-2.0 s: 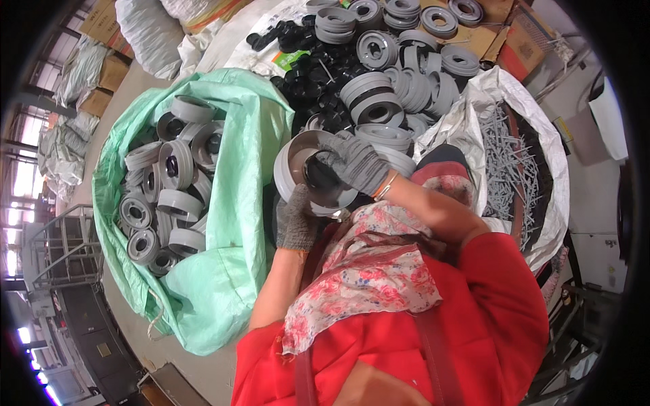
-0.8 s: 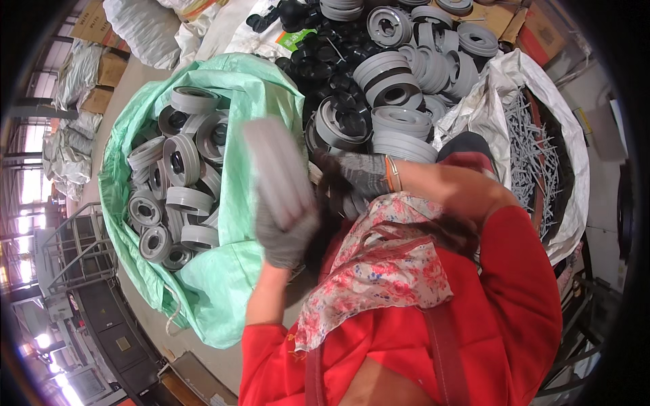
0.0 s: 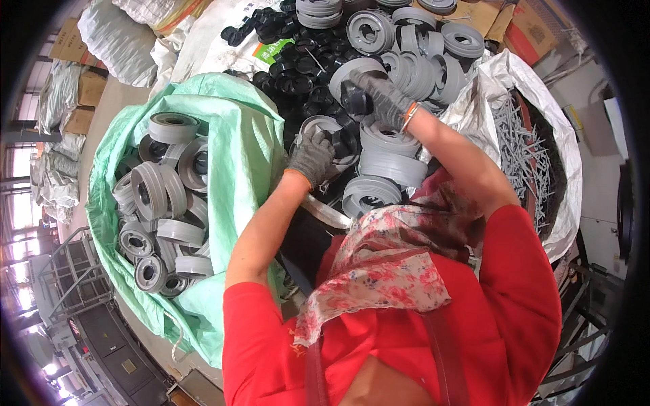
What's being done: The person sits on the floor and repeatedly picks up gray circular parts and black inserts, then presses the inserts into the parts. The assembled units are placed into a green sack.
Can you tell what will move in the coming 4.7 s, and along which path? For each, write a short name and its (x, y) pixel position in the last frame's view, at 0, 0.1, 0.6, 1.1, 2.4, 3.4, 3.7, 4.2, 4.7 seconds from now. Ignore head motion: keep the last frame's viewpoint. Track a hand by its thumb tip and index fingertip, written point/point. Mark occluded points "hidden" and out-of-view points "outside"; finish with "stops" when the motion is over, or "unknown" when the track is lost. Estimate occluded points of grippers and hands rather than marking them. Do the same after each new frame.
gray plastic wheel: (327, 142) (328, 149) (327, 196) (311, 191) (328, 207) (132, 228) (191, 293) stops
gray plastic wheel: hidden hidden hidden hidden (321, 150) (321, 150) (324, 146) (291, 164) (308, 191)
black plastic insert: (354, 97) (361, 95) (335, 179) (355, 221) (328, 223) hidden hidden hidden hidden
black plastic insert: hidden hidden hidden hidden hidden hidden hidden (362, 75) (316, 190)
left hand: (328, 165)/(329, 146) (332, 176)/(334, 154) (310, 201)/(314, 177) (302, 215)/(303, 189) (302, 237)/(310, 209) (304, 171)/(297, 170) (322, 165)/(324, 153) (299, 171)/(290, 162) (294, 216)/(297, 195)
right hand: (355, 118)/(347, 92) (361, 72)/(352, 83) (336, 196)/(327, 148) (340, 217)/(331, 209) (338, 224)/(318, 223) (340, 168)/(332, 160) (342, 173)/(341, 172) (372, 74)/(367, 73) (318, 211)/(305, 172)

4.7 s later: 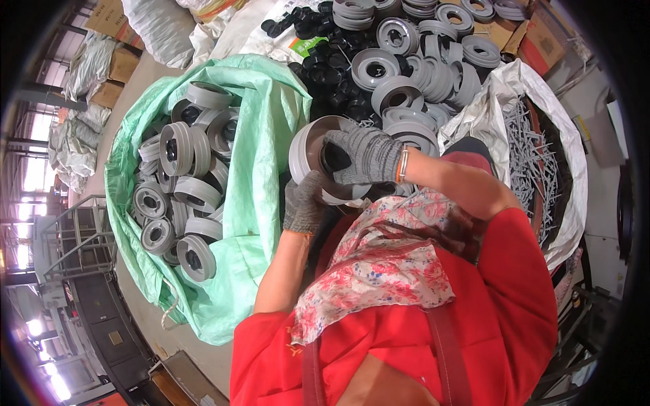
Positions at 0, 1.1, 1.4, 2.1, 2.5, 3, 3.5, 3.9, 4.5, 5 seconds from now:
gray plastic wheel: (329, 160) (328, 172) (320, 166) (221, 146) (171, 215) stops
gray plastic wheel: (397, 97) (397, 97) (397, 97) (397, 97) (370, 92) (320, 145) (330, 143) (340, 160) (330, 154) (327, 155)
black plastic insert: (337, 156) (332, 172) (327, 159) hidden hidden hidden hidden hidden hidden hidden
black plastic insert: hidden hidden hidden hidden hidden hidden (333, 138) (343, 162) (340, 147) (337, 155)
left hand: (315, 173)/(319, 160) (307, 173)/(320, 160) (316, 178)/(315, 159) (267, 154)/(230, 141) (316, 153)/(306, 140) (313, 151)/(320, 148) (320, 153)/(326, 144) (324, 171)/(337, 153) (329, 174)/(327, 151) (333, 176)/(325, 157)
right hand: (337, 175)/(329, 139) (343, 181)/(319, 169) (328, 170)/(328, 147) (346, 145)/(340, 134) (385, 90)/(361, 69) (334, 100)/(334, 89) (344, 153)/(331, 131) (350, 170)/(332, 154) (339, 169)/(336, 126) (338, 165)/(355, 173)

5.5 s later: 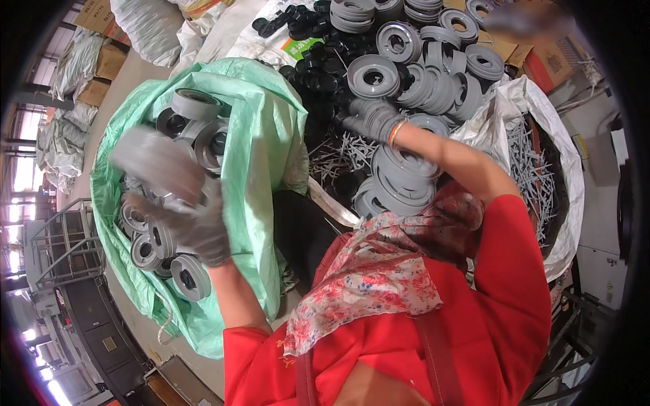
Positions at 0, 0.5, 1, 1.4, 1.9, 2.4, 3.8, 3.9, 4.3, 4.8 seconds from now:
gray plastic wheel: (158, 165) (147, 194) stops
gray plastic wheel: (373, 77) (354, 81) (319, 158) (342, 176) (345, 192) (316, 177) (239, 260) stops
gray plastic wheel: hidden (405, 179) (405, 179) (405, 179) (405, 179) (405, 179) (338, 148) (336, 148) (345, 171) (326, 175)
black plastic insert: hidden hidden (352, 163) (348, 169) (351, 185) (327, 174) (239, 255) stops
black plastic insert: hidden hidden hidden hidden hidden hidden (356, 118) (343, 144) (353, 177) (342, 176)
left hand: (217, 184)/(149, 187) (317, 151)/(320, 150) (308, 159)/(318, 149) (335, 198)/(337, 182) (337, 206)/(344, 181) (345, 212)/(323, 188) (324, 153)/(329, 145) (330, 158)/(336, 148) (333, 192)/(340, 172) (345, 205)/(333, 181)
right hand: (347, 125)/(350, 115) (370, 110)/(361, 95) (362, 150)/(362, 141) (351, 196)/(350, 152) (356, 206)/(343, 177) (354, 174)/(354, 195) (354, 137)/(350, 104) (344, 163)/(334, 126) (358, 186)/(336, 160) (343, 190)/(348, 185)

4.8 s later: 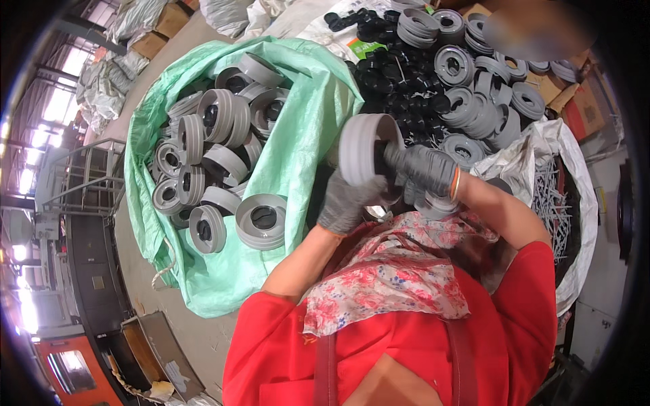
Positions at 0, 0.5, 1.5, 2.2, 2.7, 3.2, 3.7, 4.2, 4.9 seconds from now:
gray plastic wheel: (370, 154) (220, 91) (272, 186) stops
gray plastic wheel: (435, 199) (434, 181) (361, 150) (383, 169) (377, 175) (382, 181) (374, 170) (291, 105) (294, 127)
gray plastic wheel: hidden hidden (435, 171) (435, 171) (435, 171) (435, 171) (435, 171) (435, 171) (401, 177)
black plastic insert: (384, 157) (219, 96) hidden hidden hidden hidden hidden hidden hidden
black plastic insert: hidden hidden (422, 117) (394, 171) (386, 175) (388, 188) (386, 168) hidden hidden
left hand: (383, 179)/(376, 160) (318, 124)/(274, 85) (363, 150)/(357, 144) (376, 172)/(381, 161) (372, 180)/(375, 171) (363, 177)/(375, 171) (374, 182)/(376, 167) (331, 146)/(286, 119) (357, 160)/(342, 145)
right hand: (384, 166)/(387, 169) (417, 199)/(430, 170) (417, 131)/(424, 112) (395, 186)/(386, 156) (387, 192)/(386, 165) (394, 193)/(373, 180) (382, 185)/(380, 155) (397, 188)/(401, 179) (416, 162)/(414, 150)

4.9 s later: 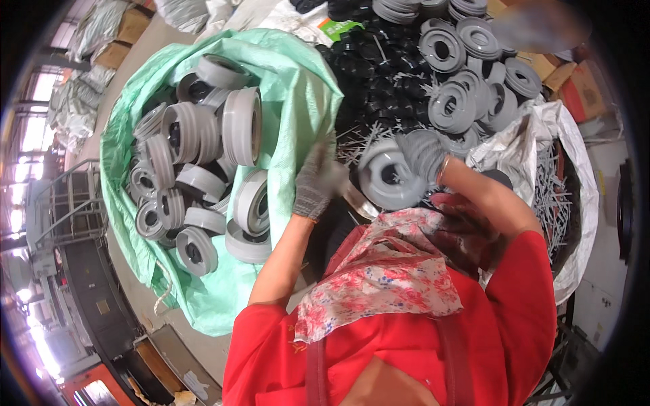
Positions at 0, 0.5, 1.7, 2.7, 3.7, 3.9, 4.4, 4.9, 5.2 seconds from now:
gray plastic wheel: (392, 175) (340, 157) (369, 180) (228, 197) stops
gray plastic wheel: hidden hidden hidden (357, 168) (363, 167) (361, 167) (307, 133) (168, 146) (168, 146)
gray plastic wheel: hidden (427, 158) (427, 158) (427, 158) (427, 158) (427, 158) (427, 158) (401, 156) (381, 169)
black plastic insert: hidden (391, 108) (372, 173) (234, 198) stops
black plastic insert: hidden hidden hidden hidden (368, 167) (369, 168) (267, 153) (161, 147) (161, 147)
left hand: (343, 164)/(324, 146) (332, 161)/(329, 152) (370, 199)/(373, 177) (352, 165)/(356, 162) (355, 189)/(361, 169) (357, 190)/(364, 172) (337, 179)/(301, 148) (367, 173)/(349, 149) (353, 167)/(363, 163)
right hand: (407, 155)/(404, 142) (395, 120)/(393, 95) (379, 199)/(367, 169) (399, 121)/(405, 123) (376, 190)/(361, 164) (375, 196)/(366, 163) (380, 161)/(366, 166) (408, 151)/(414, 137) (395, 108)/(397, 79)

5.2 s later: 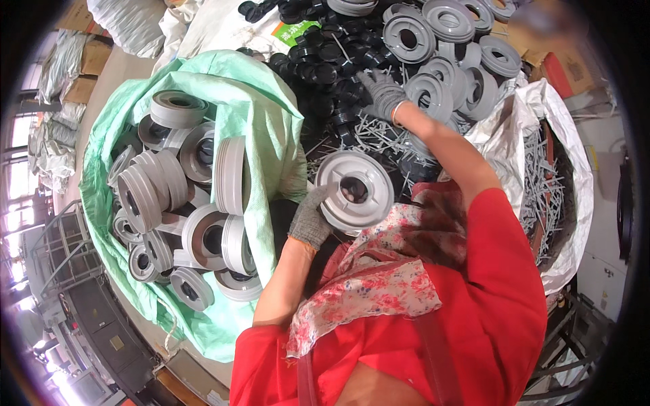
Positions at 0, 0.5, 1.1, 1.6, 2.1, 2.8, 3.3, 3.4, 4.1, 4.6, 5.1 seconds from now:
gray plastic wheel: (353, 190) (370, 240) (343, 220) (322, 227) (110, 223) (107, 176) stops
gray plastic wheel: (428, 99) (428, 99) (428, 99) (428, 99) (428, 99) (428, 101) (382, 170) (371, 193) (344, 180) (359, 207) (335, 195)
black plastic insert: hidden (377, 138) (348, 207) (335, 203) (117, 204) hidden hidden hidden hidden hidden hidden
black plastic insert: hidden hidden hidden hidden hidden hidden hidden hidden (364, 161) (364, 207) (363, 185)
left hand: (325, 190)/(336, 181) (384, 255)/(383, 226) (327, 230)/(336, 205) (332, 238)/(328, 204) (197, 192)/(143, 185) (114, 202)/(100, 201) (369, 234)/(369, 190) (373, 230)/(365, 190) (336, 192)/(337, 178) (340, 226)/(348, 201) (361, 243)/(340, 210)
right hand: (364, 111)/(362, 79) (374, 155)/(371, 127) (359, 225)/(332, 194) (339, 231)/(337, 190) (321, 202)/(325, 209) (416, 96)/(425, 77) (393, 155)/(400, 147) (378, 154)/(382, 149) (366, 149)/(362, 141) (369, 222)/(351, 184) (343, 199)/(333, 185)

